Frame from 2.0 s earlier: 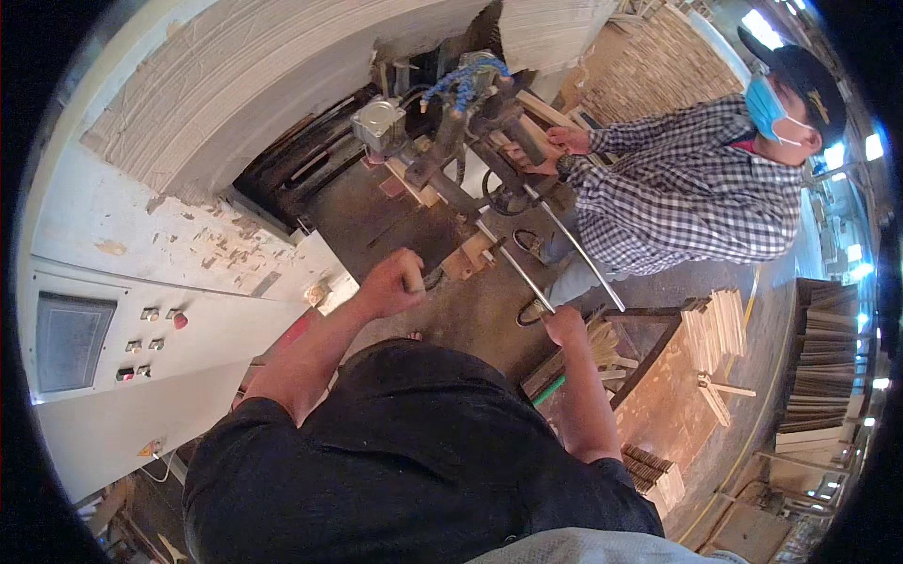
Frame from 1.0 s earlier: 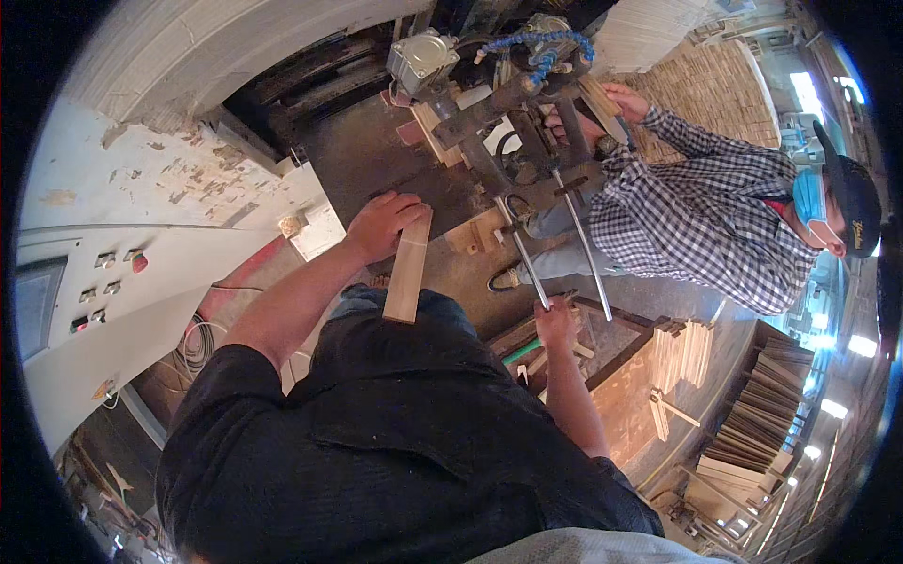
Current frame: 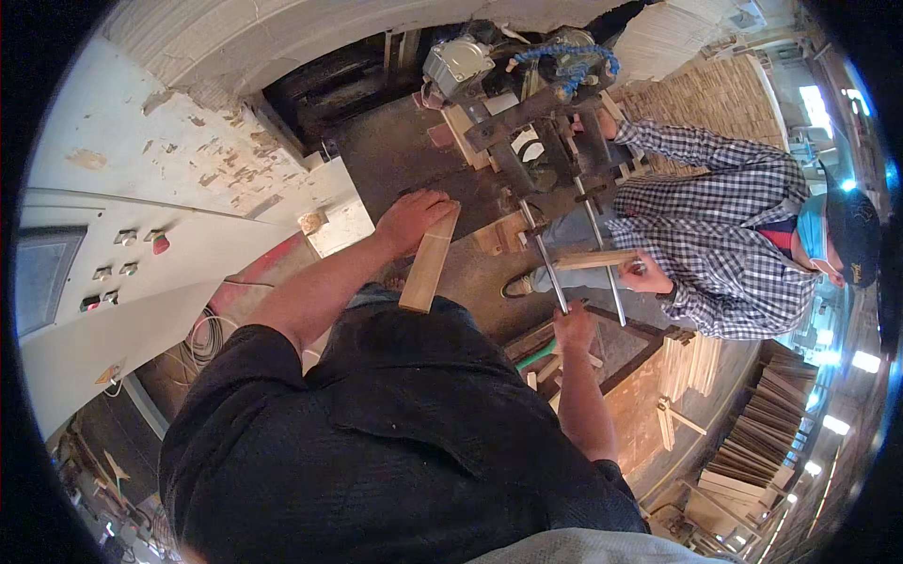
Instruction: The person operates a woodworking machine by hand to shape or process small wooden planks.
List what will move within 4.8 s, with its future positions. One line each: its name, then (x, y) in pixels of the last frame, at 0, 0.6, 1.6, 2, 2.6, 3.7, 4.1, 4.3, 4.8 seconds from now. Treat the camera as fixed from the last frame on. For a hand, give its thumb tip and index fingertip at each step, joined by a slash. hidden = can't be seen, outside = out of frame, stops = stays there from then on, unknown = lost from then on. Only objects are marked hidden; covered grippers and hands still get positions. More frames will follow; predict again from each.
short light wooden plank: (430, 257) (430, 255) (407, 209) (419, 237) (421, 241) (418, 230) (424, 251) (423, 239) (383, 164)
left hand: (434, 231)/(455, 203) (435, 232)/(455, 203) (443, 214)/(448, 199) (436, 213)/(448, 197) (434, 211)/(443, 199) (436, 213)/(444, 197) (433, 218)/(446, 202) (435, 216)/(446, 204) (415, 220)/(403, 215)
right hand: (557, 309)/(568, 311) (558, 310)/(569, 310) (562, 304)/(573, 301) (566, 301)/(576, 297) (566, 298)/(577, 297) (563, 301)/(575, 298) (560, 298)/(572, 298) (562, 302)/(571, 298) (453, 185)/(471, 167)

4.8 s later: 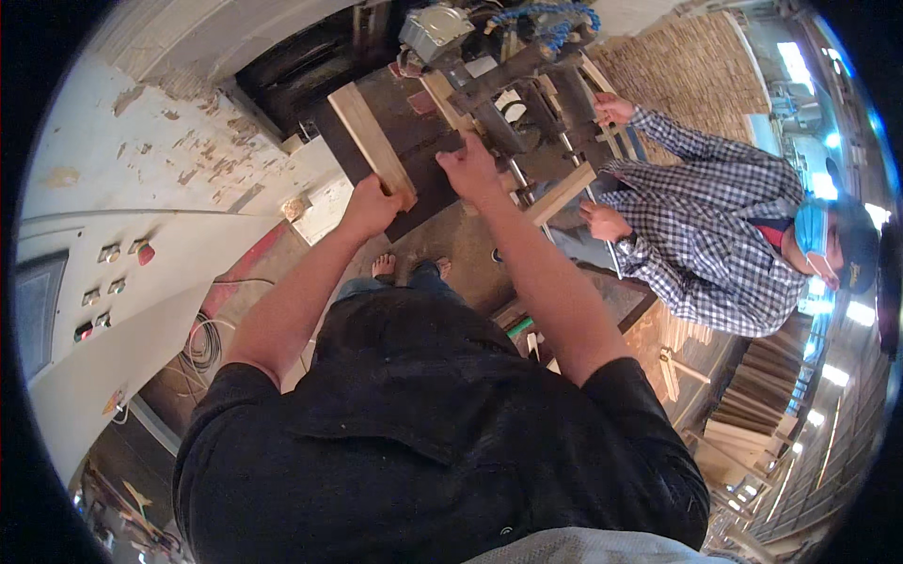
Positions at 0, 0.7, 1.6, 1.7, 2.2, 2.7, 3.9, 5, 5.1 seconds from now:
short light wooden plank: (372, 144) (379, 100) (432, 103) (434, 102) (444, 103) (453, 104) stops
short light wooden plank: (450, 107) (425, 183) (488, 277) (497, 279) (584, 344) (583, 480) (589, 465) (573, 444) (572, 444)
left hand: (406, 196)/(393, 191) (399, 133)/(382, 121) (451, 120)/(436, 110) (451, 116)/(443, 114) (439, 112)/(437, 102) (463, 204)/(457, 183) (412, 292)/(416, 278) (384, 285)/(384, 269) (391, 288)/(393, 269)
right hand: (443, 158)/(460, 138) (434, 212)/(456, 200) (496, 319)/(496, 308) (502, 321)/(502, 311) (550, 380)/(557, 365) (568, 464)/(564, 470) (571, 439)/(582, 451) (583, 456)/(580, 450) (582, 459)/(580, 453)

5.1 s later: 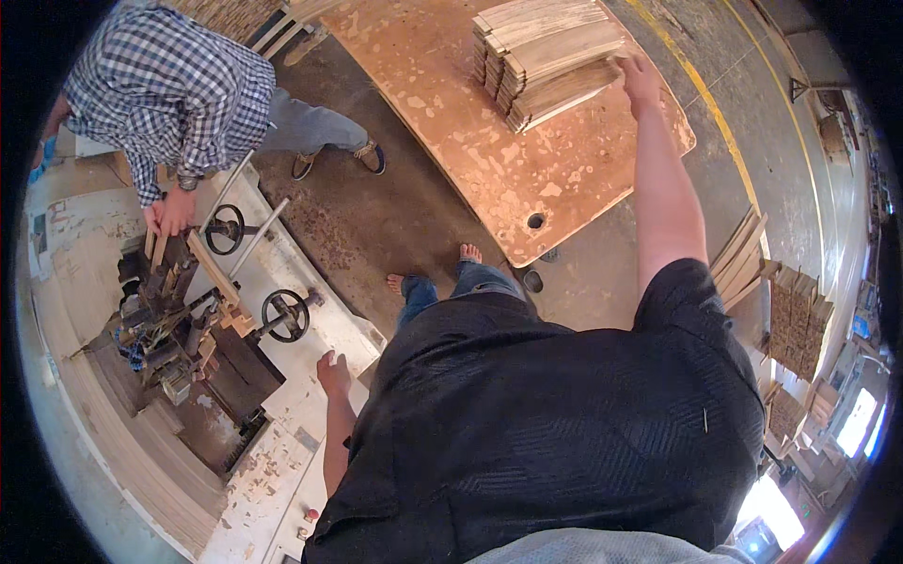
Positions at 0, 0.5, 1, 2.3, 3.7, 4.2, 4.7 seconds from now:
short light wooden plank: (213, 268) (213, 268) (213, 268) (215, 267) (264, 321) stops
left hand: (340, 355)/(330, 349) (400, 375)/(406, 370) (408, 360)/(397, 355) (208, 276)/(206, 274) (273, 350)/(253, 341) stops
right hand: (609, 64)/(603, 63) (558, 124)/(565, 123) (502, 182)/(506, 160) (451, 287)/(450, 287) (424, 256)/(423, 262) (400, 271)/(400, 265) unknown

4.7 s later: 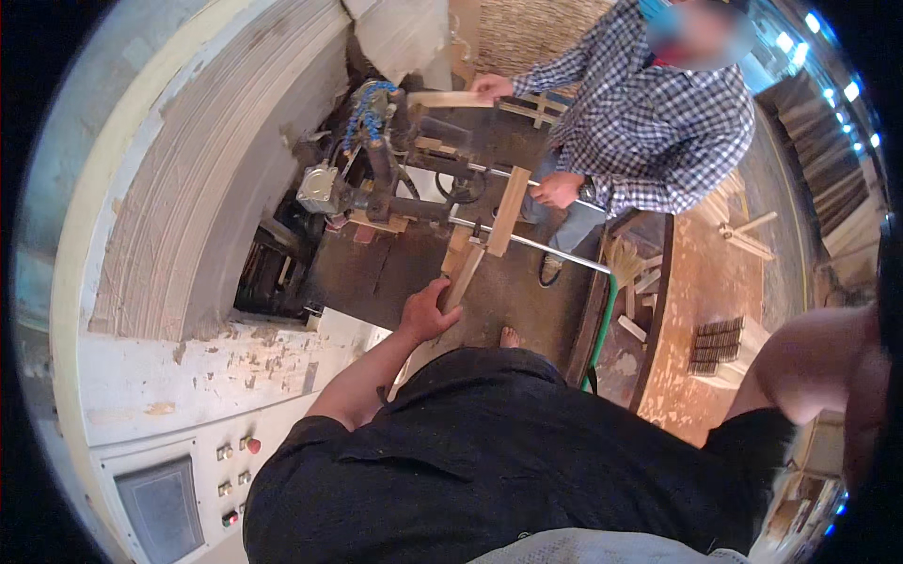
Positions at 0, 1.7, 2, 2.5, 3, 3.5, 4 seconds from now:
short light wooden plank: (464, 278) hidden hidden hidden (450, 278) (378, 320) (345, 285)
left hand: (459, 312)/(446, 282) (472, 304)/(454, 271) (497, 293)/(484, 256) (488, 287)/(477, 252) (456, 316)/(436, 288) (382, 332)/(361, 317) (350, 292)/(341, 287)

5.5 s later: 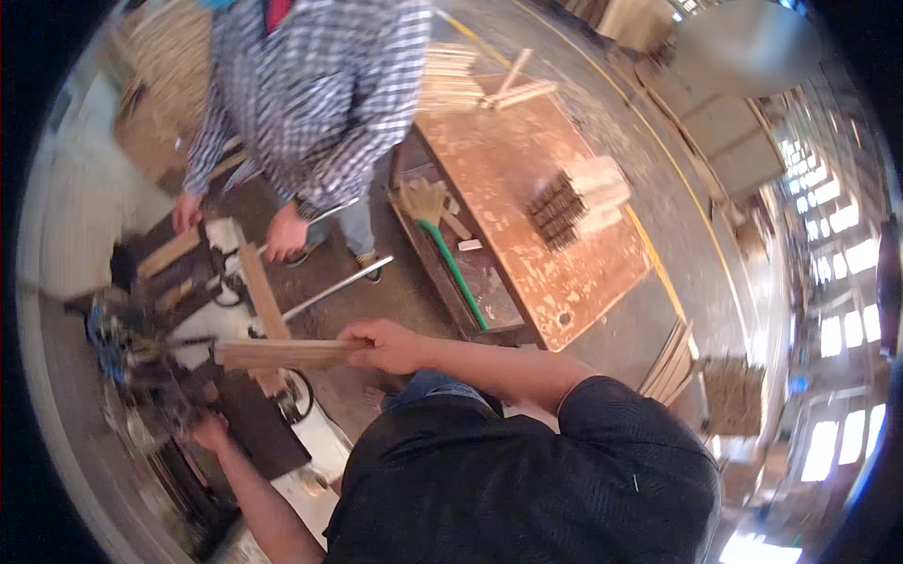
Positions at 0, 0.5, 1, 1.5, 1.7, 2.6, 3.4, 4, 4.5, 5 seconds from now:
short light wooden plank: (293, 352) (616, 227) (600, 222) (597, 221) (598, 221) (598, 219) (590, 225) (590, 225) (590, 225) hidden
left hand: (210, 407)/(203, 411) (205, 413)/(195, 417) (231, 401)/(217, 407) (232, 400)/(219, 409) (232, 400)/(219, 406) (236, 399)/(222, 407) (248, 398)/(231, 404) (253, 393)/(237, 399) (273, 401)/(246, 398) (296, 427)/(271, 419)
right hand: (352, 364)/(343, 347) (594, 242)/(602, 235) (575, 234)/(588, 239) (567, 239)/(595, 221) (567, 239)/(593, 222) (566, 239)/(594, 220) (547, 265)/(571, 252) (406, 318)/(393, 300) (369, 299)/(358, 278) (343, 289)/(347, 269)

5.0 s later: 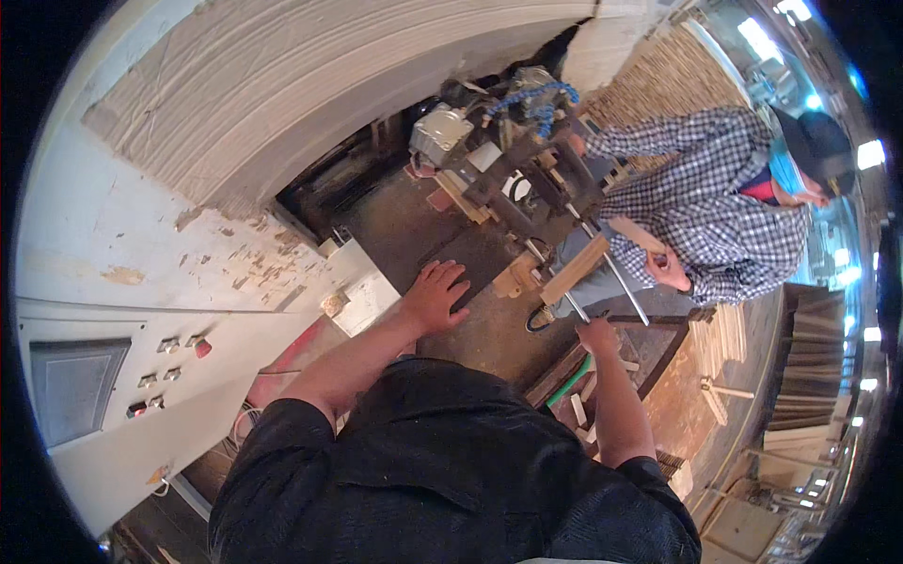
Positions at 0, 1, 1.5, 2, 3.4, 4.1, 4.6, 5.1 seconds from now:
left hand: (464, 311)/(464, 282) (427, 348)/(409, 325) (422, 410)/(415, 412) (416, 416)/(407, 422) (388, 324)/(349, 321) (390, 325)/(351, 325) (391, 325)/(354, 326) (363, 307)/(354, 302)

